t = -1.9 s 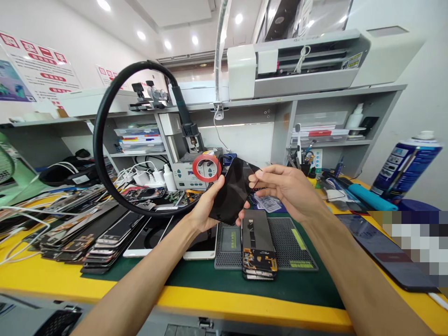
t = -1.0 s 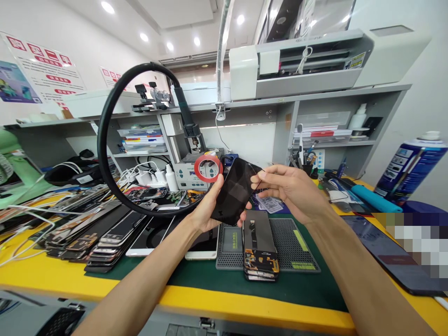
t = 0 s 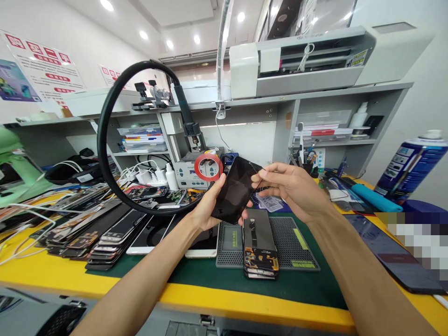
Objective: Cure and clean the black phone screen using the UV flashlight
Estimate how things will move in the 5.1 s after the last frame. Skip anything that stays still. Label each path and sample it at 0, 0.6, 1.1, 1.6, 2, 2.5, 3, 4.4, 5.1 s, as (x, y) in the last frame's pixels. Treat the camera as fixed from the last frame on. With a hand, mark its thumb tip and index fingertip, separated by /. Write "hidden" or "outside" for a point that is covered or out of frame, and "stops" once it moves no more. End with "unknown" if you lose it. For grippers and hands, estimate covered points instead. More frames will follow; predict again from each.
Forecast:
left hand: (225, 174)/(252, 194) (223, 174)/(250, 190) (225, 175)/(249, 189) (225, 174)/(250, 191) (225, 173)/(250, 190) (225, 173)/(250, 190) (225, 173)/(248, 189) (224, 174)/(248, 185) (225, 174)/(247, 185)
right hand: (257, 171)/(260, 176) (255, 169)/(261, 175) (248, 180)/(250, 178) (249, 170)/(251, 177) stops

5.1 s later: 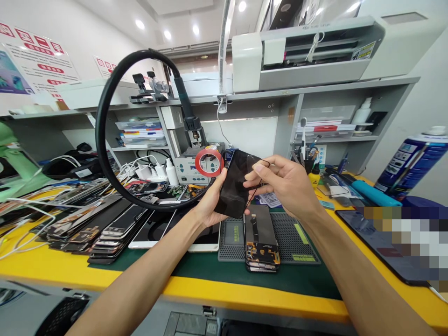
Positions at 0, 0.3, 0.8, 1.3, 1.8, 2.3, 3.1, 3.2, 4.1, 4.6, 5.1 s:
black phone screen: (235, 184) (234, 183) (233, 184) (231, 183) (230, 182) (230, 182) (229, 181) (229, 181) (231, 195) (228, 182) (228, 182)
clear glass panel with black border: (243, 186) (242, 185) (242, 184) (241, 184) (241, 184) (241, 183) (240, 183) (239, 182) (239, 193) (232, 186) (232, 186)
left hand: (227, 170)/(250, 180) (226, 169)/(249, 179) (223, 170)/(249, 178) (220, 169)/(246, 183) (218, 168)/(245, 186) (218, 168)/(244, 184) (217, 168)/(244, 185) (216, 170)/(243, 187) (224, 204)/(243, 193) (231, 183)/(233, 175) (233, 184)/(233, 176)
right hand: (254, 165)/(254, 170) (254, 164)/(254, 170) (255, 165)/(254, 170) (255, 165)/(253, 170) (256, 166)/(252, 170) (255, 166)/(252, 170) (254, 166)/(252, 171) (254, 167)/(252, 173) (253, 169)/(250, 171) (230, 188)/(242, 174) (228, 193)/(231, 177)

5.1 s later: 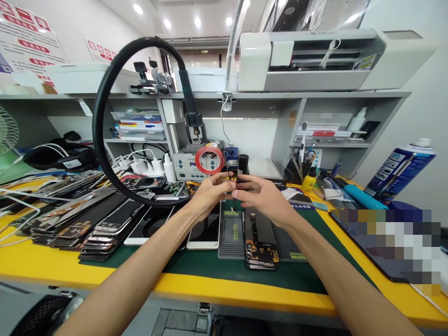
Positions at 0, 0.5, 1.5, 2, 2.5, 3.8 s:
black phone screen: (232, 181) (233, 181) (225, 175) (208, 176) (201, 176) hidden
clear glass panel with black border: (235, 185) (236, 185) (246, 171) (258, 168) (256, 170) hidden
left hand: (237, 183)/(236, 174) (239, 186)/(237, 176) (224, 177)/(235, 173) (192, 175)/(227, 169) (183, 175)/(221, 172) unknown
right hand: (233, 192)/(234, 175) (235, 195)/(234, 176) (246, 184)/(239, 168) (271, 171)/(240, 166) (270, 172)/(241, 168) outside

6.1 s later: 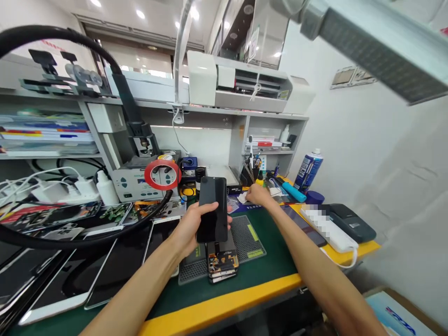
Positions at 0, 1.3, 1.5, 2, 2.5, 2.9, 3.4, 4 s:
black phone screen: (212, 210) (208, 205) (208, 206) (215, 211) (209, 205) (203, 201) (190, 195) (193, 192)
small white wipe: (242, 197) (222, 200) (221, 203) (238, 179) (224, 196) (216, 209) (214, 228) (223, 199)
left hand: (220, 201)/(229, 207) (216, 196)/(213, 206) (215, 197)/(211, 210) (222, 199)/(222, 206) (217, 196)/(214, 205) (210, 192)/(204, 205) (195, 185)/(194, 192) (197, 186)/(197, 192)
right hand: (241, 188)/(245, 186) (219, 198)/(225, 202) (219, 201)/(227, 206) (240, 175)/(244, 179) (222, 190)/(224, 192) (213, 210)/(221, 211) (212, 227)/(220, 227) (218, 196)/(227, 199)

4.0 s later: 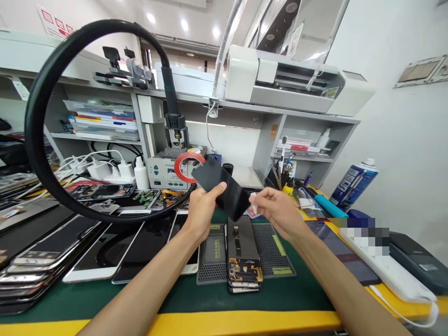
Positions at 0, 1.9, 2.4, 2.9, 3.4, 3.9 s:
small white wipe: (253, 202) (261, 202) (261, 200) (257, 206) (254, 211) (257, 211)
left hand: (227, 182)/(225, 190) (232, 183)/(227, 199) (232, 183)/(229, 195) unknown
right hand: (249, 198)/(257, 202) (260, 191)/(264, 194) (257, 197)/(263, 193) unknown

